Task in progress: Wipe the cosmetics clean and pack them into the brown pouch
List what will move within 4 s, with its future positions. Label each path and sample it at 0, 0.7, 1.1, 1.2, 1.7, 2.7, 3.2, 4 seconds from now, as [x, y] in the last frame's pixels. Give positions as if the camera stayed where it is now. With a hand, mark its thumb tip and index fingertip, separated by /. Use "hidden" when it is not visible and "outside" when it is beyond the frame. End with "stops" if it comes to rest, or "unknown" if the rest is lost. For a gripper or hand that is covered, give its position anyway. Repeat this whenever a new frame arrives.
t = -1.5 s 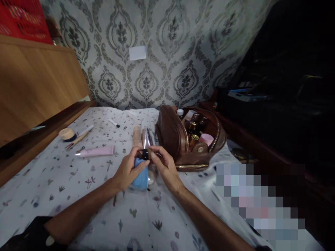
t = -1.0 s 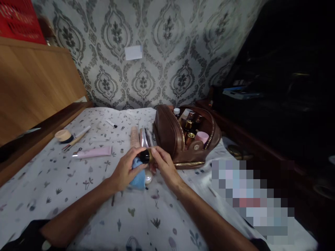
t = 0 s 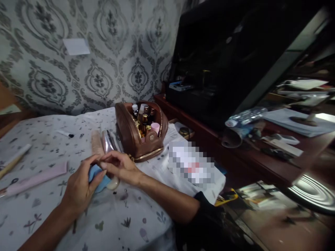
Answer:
blue cleaning cloth: [98, 178] [96, 177] [94, 179] [94, 180] [92, 176] [92, 179] [89, 178] [122, 135]
dark jar with black lid: [103, 165] [99, 163] [100, 166] [100, 168] [101, 166] [100, 164] [103, 164] [138, 122]
left hand: [102, 169]/[98, 155] [101, 169]/[98, 157] [103, 174]/[97, 157] [104, 175]/[99, 159] [104, 173]/[99, 159] [90, 165]/[94, 158] [87, 156]/[90, 160] [125, 142]/[139, 135]
right hand: [98, 167]/[102, 162] [102, 168]/[102, 162] [107, 159]/[102, 169] [106, 158]/[103, 173] [105, 168]/[102, 162] [108, 166]/[95, 160] [88, 188]/[94, 157] [139, 128]/[134, 127]

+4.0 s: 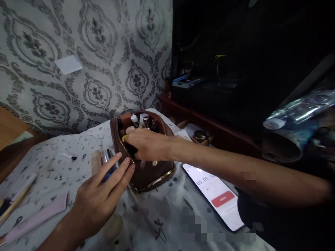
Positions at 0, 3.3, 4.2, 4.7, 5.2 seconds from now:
blue cleaning cloth: [109, 172] [109, 175] [83, 228] [75, 222] [77, 223]
small pale yellow jar: [112, 226] [112, 226] [98, 212] [93, 207] [90, 217]
left hand: [115, 180]/[133, 168] [112, 184]/[132, 170] [99, 222]/[100, 205] [82, 212]/[89, 195] [80, 210]/[87, 205]
right hand: [136, 152]/[130, 150] [183, 206]/[152, 189] [108, 235]/[100, 213] [90, 210]/[98, 199] [79, 236]/[89, 212]

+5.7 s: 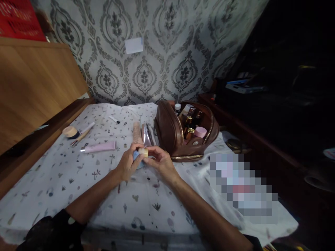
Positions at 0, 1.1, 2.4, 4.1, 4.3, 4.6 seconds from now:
blue cleaning cloth: [137, 158] [138, 152] [166, 136] hidden hidden hidden
small pale yellow jar: [143, 153] [152, 153] [169, 149] [151, 161] [150, 161] [148, 161]
beige jar with navy lid: [71, 132] [71, 132] [71, 132] [71, 132] [71, 132] [89, 135]
left hand: [143, 153]/[143, 147] [139, 144]/[141, 139] [163, 132]/[176, 127] unknown
right hand: [143, 159]/[145, 151] [159, 154]/[154, 152] [176, 146]/[164, 148] [148, 165]/[146, 154] [147, 166]/[145, 155] [145, 168]/[145, 153]

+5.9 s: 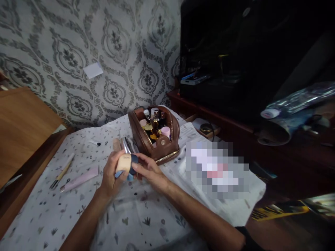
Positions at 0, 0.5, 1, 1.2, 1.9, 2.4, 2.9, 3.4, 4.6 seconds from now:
blue cleaning cloth: [122, 175] [125, 179] [122, 179] [121, 179] [120, 172] [110, 170] [107, 176] [109, 177] [109, 179]
beige jar with navy lid: [127, 164] [128, 161] [130, 163] [130, 164] [132, 166] [129, 169] [117, 167] [121, 166] [118, 164]
left hand: [127, 168]/[124, 153] [117, 157]/[126, 154] unknown
right hand: [131, 164]/[129, 158] [125, 174]/[131, 151] [123, 179]/[128, 154] [123, 181]/[129, 157] [129, 163]/[130, 163] [125, 166]/[127, 163] [107, 177]/[114, 164] [119, 165]/[122, 159] [118, 170]/[121, 152]

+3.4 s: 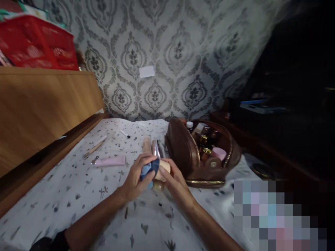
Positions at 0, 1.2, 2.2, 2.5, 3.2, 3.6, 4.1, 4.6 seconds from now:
blue cleaning cloth: [147, 175] [141, 175] [141, 179] [142, 181] [142, 183] [143, 181] [142, 182] [148, 181]
beige jar with navy lid: [160, 169] [154, 165] [157, 165] [157, 166] [157, 168] [157, 169] [157, 169] [155, 175]
left hand: [154, 171]/[157, 159] [150, 164]/[150, 163] [153, 169]/[152, 157] [156, 174]/[152, 153] [156, 173]/[154, 158] [158, 179]/[155, 156] [154, 173]/[151, 156] [152, 172]/[156, 169]
right hand: [160, 167]/[158, 162] [155, 172]/[158, 155] [159, 167]/[159, 158] [162, 164]/[158, 164] [160, 164]/[158, 166] [163, 162]/[158, 169] [162, 164]/[157, 167] [150, 184]/[150, 168]

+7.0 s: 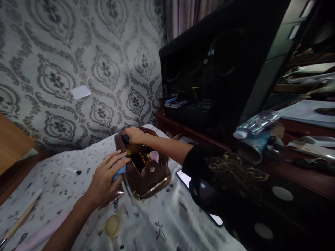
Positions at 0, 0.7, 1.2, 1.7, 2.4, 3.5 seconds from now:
beige jar with navy lid: [126, 138] [125, 137] [125, 138] [125, 138] [126, 137] [120, 142]
left hand: [119, 170]/[132, 160] [120, 172]/[130, 161] [120, 172]/[130, 160] [121, 172]/[131, 158] [120, 172]/[131, 159] [68, 184]/[74, 172]
right hand: [126, 139]/[125, 136] [128, 139]/[125, 136] [129, 141]/[125, 137] [128, 142]/[125, 136] [128, 135]/[126, 133] [99, 204]/[98, 209]

